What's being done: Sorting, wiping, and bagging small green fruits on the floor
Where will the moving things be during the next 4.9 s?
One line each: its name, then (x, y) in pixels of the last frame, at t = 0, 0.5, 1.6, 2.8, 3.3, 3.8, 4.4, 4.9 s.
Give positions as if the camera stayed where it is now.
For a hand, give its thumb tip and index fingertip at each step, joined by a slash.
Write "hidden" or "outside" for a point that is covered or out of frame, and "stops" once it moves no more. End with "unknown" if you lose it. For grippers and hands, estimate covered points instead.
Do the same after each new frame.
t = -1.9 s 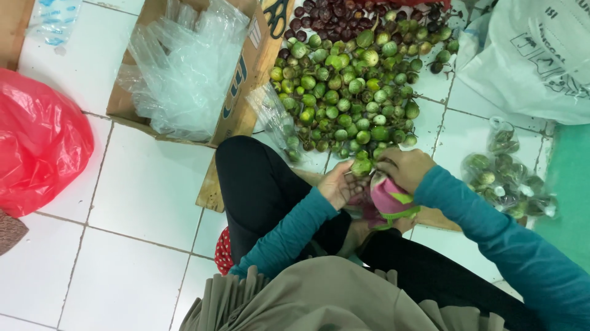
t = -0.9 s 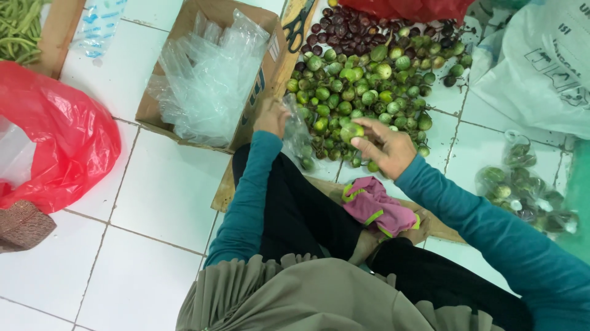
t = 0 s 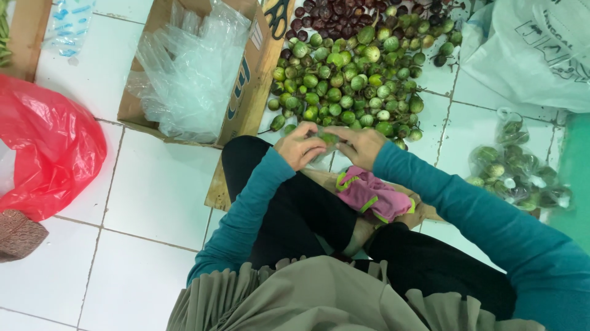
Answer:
clear plastic bag of green fruits: (321, 149) (326, 146) (357, 156) (362, 174) (357, 168) (329, 183) (333, 182) (345, 176)
left hand: (325, 149)/(326, 147) (325, 145)/(324, 143) (368, 169)/(371, 162) (368, 172)/(364, 186) (361, 164)/(358, 179) (346, 169)/(336, 184) (347, 164)/(337, 179) (355, 163)/(360, 147)
right hand: (337, 143)/(325, 127) (335, 157)/(335, 151) (350, 136)/(348, 134) (392, 136)/(394, 134) (399, 142)/(400, 133) (355, 171)/(354, 169) (353, 170)/(352, 164) (353, 158)/(354, 155)

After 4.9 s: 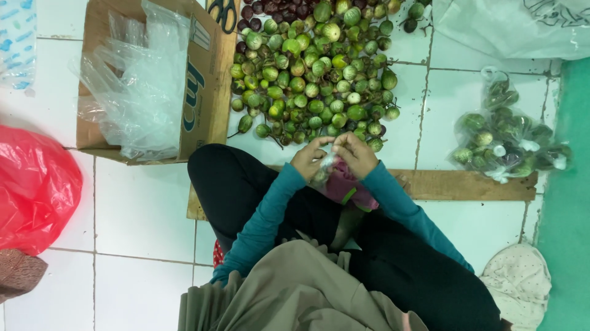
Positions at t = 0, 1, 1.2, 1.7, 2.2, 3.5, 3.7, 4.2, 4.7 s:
clear plastic bag of green fruits: (321, 171) (323, 170) (322, 171) (322, 170) (324, 172) (494, 119) (480, 117) (485, 122) (485, 122)
left hand: (329, 156)/(332, 137) (330, 161)/(326, 161) (323, 158)/(319, 156) (318, 157)/(319, 158) (321, 163)/(326, 157) (458, 173)/(473, 146) (431, 171)/(443, 150) (375, 150)/(376, 129) (233, 110)/(234, 97)
right hand: (329, 149)/(331, 145) (330, 157)/(327, 154) (329, 156)/(327, 150) (331, 165)/(325, 138) (328, 164)/(327, 155) (503, 124)/(496, 116) (490, 131)/(483, 120) (386, 122)/(376, 114) (310, 112)/(300, 107)

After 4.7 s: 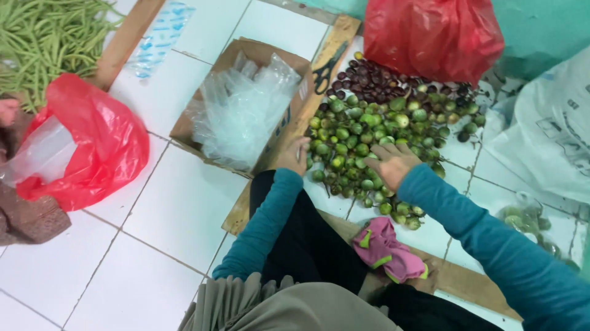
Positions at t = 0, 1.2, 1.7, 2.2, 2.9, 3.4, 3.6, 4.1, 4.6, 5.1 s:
pink cloth with green trim: (388, 250) (388, 250) (378, 244) (401, 259) (405, 184) (359, 203) (369, 201) (358, 232) (379, 228) (404, 241)
clear plastic bag: hidden (334, 148) (320, 156) stops
spare clear plastic bag: hidden (351, 135) (326, 118) stops
small round green fruit: hidden hidden hidden (403, 179) (398, 184) (363, 182) (374, 173) (372, 219) (378, 223) (383, 225)
left hand: (305, 146)/(311, 137) (324, 187)/(325, 179) (348, 175)/(353, 171) (409, 194)/(410, 184) (408, 192)/(404, 175) (381, 187)/(378, 160) (376, 190)/(372, 157) (365, 222)/(370, 202) (370, 206)/(373, 209) (389, 225)/(389, 214)
right hand: (376, 168)/(368, 162) (390, 217)/(389, 213) (382, 254)/(377, 244) (408, 254)/(407, 248) (425, 153)/(419, 157) (374, 155)/(382, 151) (398, 146)/(404, 161) (390, 188)/(381, 192) (393, 187)/(389, 188) (420, 208)/(411, 208)

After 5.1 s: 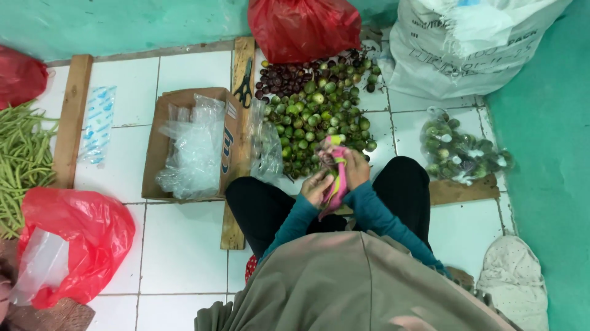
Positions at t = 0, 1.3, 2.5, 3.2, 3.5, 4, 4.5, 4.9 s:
pink cloth with green trim: (335, 177) (332, 186) (325, 196) (333, 210) (344, 204) (355, 204) (356, 181) (358, 162)
clear plastic bag: (267, 150) (267, 150) (267, 150) (267, 150) (267, 150) (283, 156) (310, 155) (319, 169)
small round green fruit: (329, 177) hidden (319, 192) (314, 198) (323, 188) (337, 190) (340, 159) (326, 169)
left hand: (333, 174)/(332, 166) (333, 181)/(334, 176) (326, 196)/(316, 185) (321, 203)/(315, 191) (330, 188)/(326, 179) (280, 131)/(272, 139) (302, 150)/(297, 139) (316, 173)/(314, 177)
right hand: (344, 150)/(342, 154) (339, 157)/(338, 163) (318, 173)/(324, 171) (323, 204)/(326, 196) (333, 197)/(335, 193) (346, 196)/(350, 197) (350, 168)/(355, 173) (337, 171)/(343, 168)

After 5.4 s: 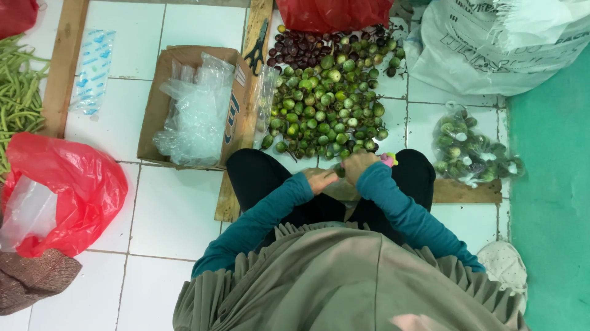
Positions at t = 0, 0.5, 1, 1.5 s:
pink cloth with green trim: (385, 162) (372, 182) (386, 192) (386, 195)
clear plastic bag: (337, 179) (339, 173) (309, 154) (311, 158)
left hand: (331, 185)/(340, 178) (337, 178)/(343, 173) (329, 164)/(334, 159) (325, 170)/(328, 167)
right hand: (349, 175)/(355, 173) (358, 167)/(361, 151) (383, 177)/(385, 168) (380, 185)/(384, 161)

